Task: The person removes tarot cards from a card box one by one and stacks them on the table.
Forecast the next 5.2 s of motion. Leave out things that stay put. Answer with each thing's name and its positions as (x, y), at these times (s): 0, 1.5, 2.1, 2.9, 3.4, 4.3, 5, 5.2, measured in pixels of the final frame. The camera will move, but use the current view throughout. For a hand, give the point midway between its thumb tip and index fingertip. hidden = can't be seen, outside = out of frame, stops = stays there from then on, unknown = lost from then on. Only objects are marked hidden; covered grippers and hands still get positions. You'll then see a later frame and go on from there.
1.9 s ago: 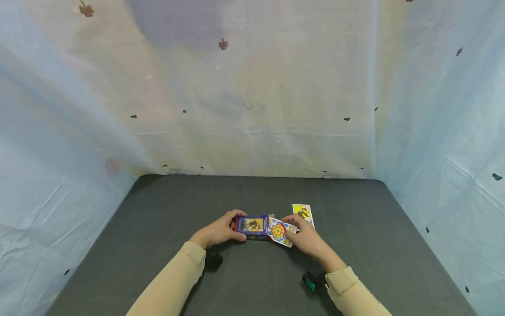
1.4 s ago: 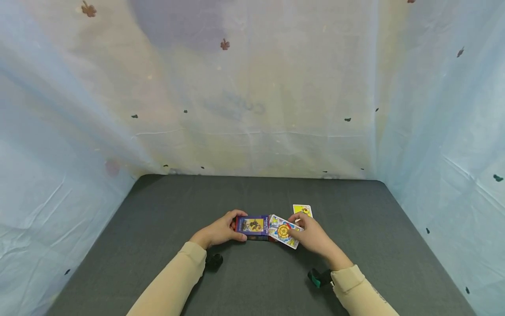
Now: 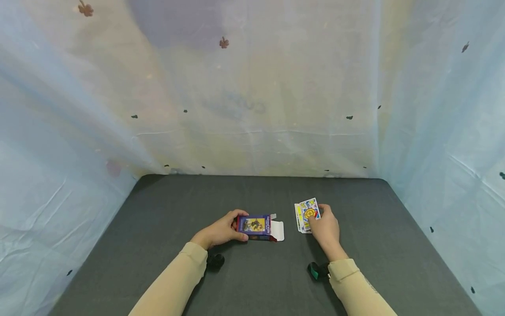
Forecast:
right hand: (315, 212) (313, 221) (311, 228) (308, 225) (308, 222) (281, 216) (269, 229) (269, 229)

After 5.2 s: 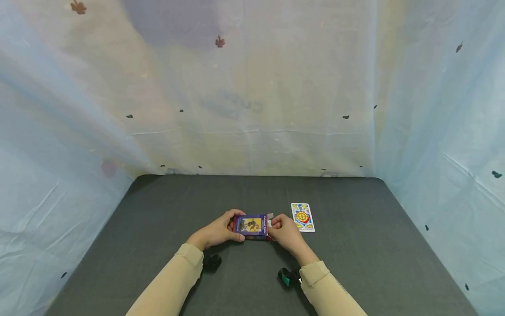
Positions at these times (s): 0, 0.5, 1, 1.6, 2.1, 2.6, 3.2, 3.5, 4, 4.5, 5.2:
tarot card with white horse and rider: hidden hidden (271, 224) (275, 226) (280, 230) (282, 234) (305, 213) (308, 211) (306, 211) (306, 214) (302, 216)
right hand: (266, 229) (266, 229) (268, 226) (278, 222) (280, 224) (279, 229) (307, 211) (311, 209) (310, 209) (312, 211) (309, 215)

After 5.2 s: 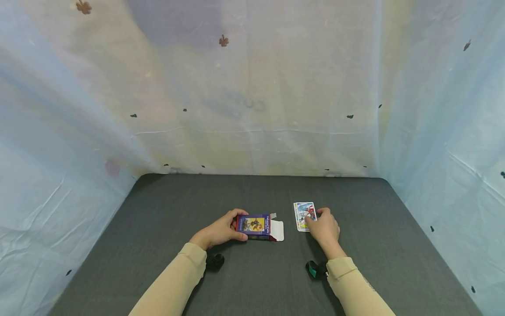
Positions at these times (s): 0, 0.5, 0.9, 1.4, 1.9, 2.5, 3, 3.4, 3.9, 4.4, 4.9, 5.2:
tarot card with red-robed figure: hidden hidden hidden hidden hidden hidden hidden hidden (275, 222) (285, 226) (294, 231) (300, 226)
right hand: (312, 215) (311, 215) (310, 215) (311, 215) (307, 214) (306, 212) (276, 217) (269, 224) (270, 224) (289, 222) (294, 226) (301, 222)

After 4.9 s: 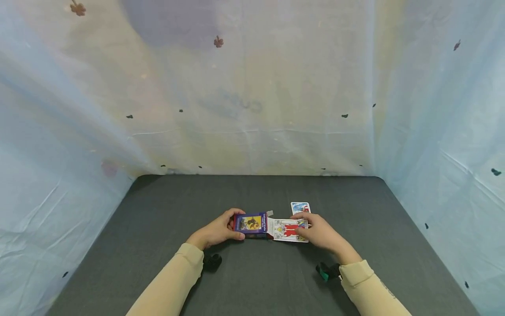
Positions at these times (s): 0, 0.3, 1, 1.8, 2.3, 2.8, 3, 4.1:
tarot card with red-robed figure: (290, 230) (297, 224) (308, 208) (305, 209) (305, 213) (303, 215) stops
right hand: (291, 225) (298, 220) (310, 205) (309, 208) (309, 214) (307, 216) stops

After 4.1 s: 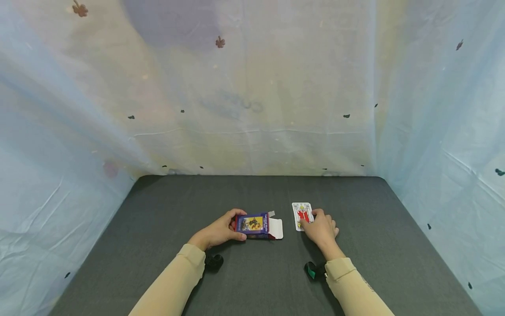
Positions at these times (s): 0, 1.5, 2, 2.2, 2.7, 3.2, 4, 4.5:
tarot card with red-winged angel: hidden hidden (272, 221) (272, 222) (273, 224) (274, 223) (280, 226) (285, 230)
right hand: (306, 217) (267, 225) (269, 226) (269, 225) (269, 227) (270, 228) (281, 225) (284, 225)

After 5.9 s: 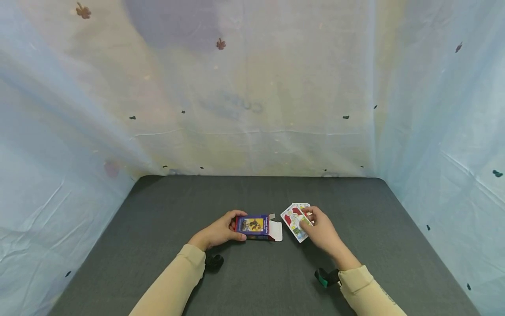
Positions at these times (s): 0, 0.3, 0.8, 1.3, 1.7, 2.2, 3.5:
tarot card with red-winged angel: (297, 222) (305, 216) (306, 213) (307, 211) (303, 210) (304, 212) (304, 217)
right hand: (299, 218) (308, 212) (309, 209) (311, 209) (308, 208) (310, 209) (310, 215)

